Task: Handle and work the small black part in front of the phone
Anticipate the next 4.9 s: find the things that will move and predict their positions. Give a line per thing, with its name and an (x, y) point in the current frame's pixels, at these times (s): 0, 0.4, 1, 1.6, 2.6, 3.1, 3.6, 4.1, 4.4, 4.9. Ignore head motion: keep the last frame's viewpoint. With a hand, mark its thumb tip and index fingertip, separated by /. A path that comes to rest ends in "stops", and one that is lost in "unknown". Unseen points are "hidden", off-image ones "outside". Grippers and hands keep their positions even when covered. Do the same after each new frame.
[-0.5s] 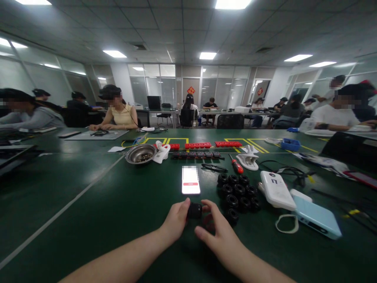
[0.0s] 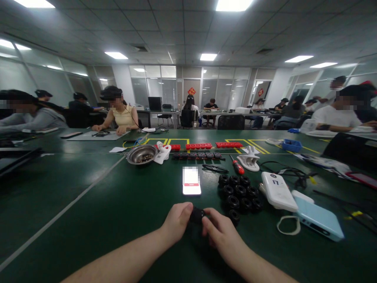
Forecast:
left hand: (192, 202)/(192, 219) (193, 205)/(191, 221) (192, 201)/(192, 218) (193, 203)/(191, 219) (202, 211)/(199, 213) (206, 225)/(203, 217) (204, 219)/(202, 203) (202, 214)/(200, 204) (204, 226)/(204, 205) (203, 216)/(201, 207)
right hand: (201, 221)/(199, 214) (201, 221)/(199, 214) (201, 223)/(199, 211) (201, 224)/(201, 205) (203, 224)/(202, 203) (204, 219)/(203, 205) (210, 204)/(207, 204) (206, 215)/(203, 200) (206, 209)/(205, 215) (207, 213)/(206, 202)

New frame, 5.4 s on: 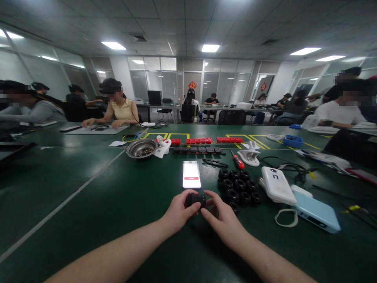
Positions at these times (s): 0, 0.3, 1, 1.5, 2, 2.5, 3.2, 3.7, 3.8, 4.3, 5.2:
small black wheel assembly: (197, 200) (198, 204) (198, 206) (198, 208) (197, 204) (199, 209) (201, 208) (200, 206) (200, 205) (198, 204) (197, 203)
left hand: (202, 204)/(200, 197) (203, 209)/(203, 204) (200, 203)/(202, 205) (205, 214)/(203, 199) (203, 208)/(201, 199) (199, 198)/(200, 208) (199, 199)/(201, 211) (204, 211)/(204, 204) (202, 205)/(203, 206) (201, 202)/(201, 202) (203, 206)/(202, 201)
right hand: (204, 209)/(202, 194) (204, 208)/(203, 205) (202, 216)/(199, 200) (206, 205)/(203, 207) (204, 213)/(204, 198) (207, 216)/(200, 206) (206, 215)/(201, 202) (206, 210)/(204, 204) (206, 213)/(202, 200) (205, 211)/(202, 202) (205, 210)/(205, 203)

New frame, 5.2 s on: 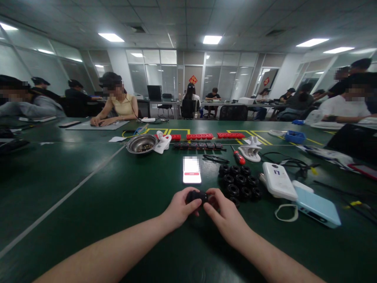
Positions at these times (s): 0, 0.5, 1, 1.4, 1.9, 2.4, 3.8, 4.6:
left hand: (203, 201)/(202, 196) (200, 197)/(202, 200) (203, 203)/(202, 197) (202, 198)/(200, 193) (201, 199)/(201, 196) (199, 193)/(199, 199) (199, 195)/(200, 199) (202, 203)/(202, 196)

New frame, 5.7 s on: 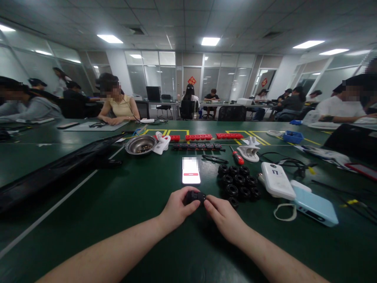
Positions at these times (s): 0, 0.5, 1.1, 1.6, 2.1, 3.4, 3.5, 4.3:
right hand: (203, 200)/(204, 210) (200, 210)/(200, 199) (203, 201)/(202, 203) (203, 200)/(203, 206) (202, 202)/(202, 208) (200, 209)/(204, 200) (199, 214)/(203, 199) (202, 204)/(203, 209)

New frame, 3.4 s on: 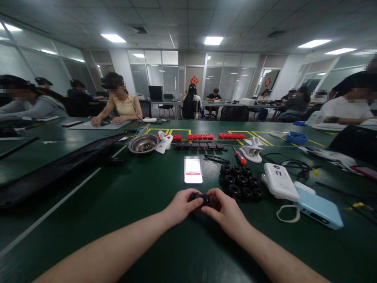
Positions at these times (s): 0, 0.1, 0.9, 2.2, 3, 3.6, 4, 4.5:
right hand: (203, 208)/(206, 200) (202, 213)/(205, 199) (204, 203)/(206, 208) (205, 202)/(207, 211) (202, 209)/(204, 201) (202, 212)/(203, 200) (203, 208)/(204, 204) (205, 203)/(206, 208)

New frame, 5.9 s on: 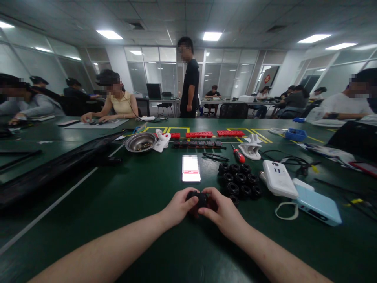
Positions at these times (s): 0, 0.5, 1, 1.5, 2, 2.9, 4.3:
right hand: (200, 209)/(201, 197) (203, 200)/(203, 203) (204, 199)/(203, 205) (202, 199)/(203, 210) (202, 200)/(202, 205) (201, 206)/(201, 197) (202, 201)/(203, 206)

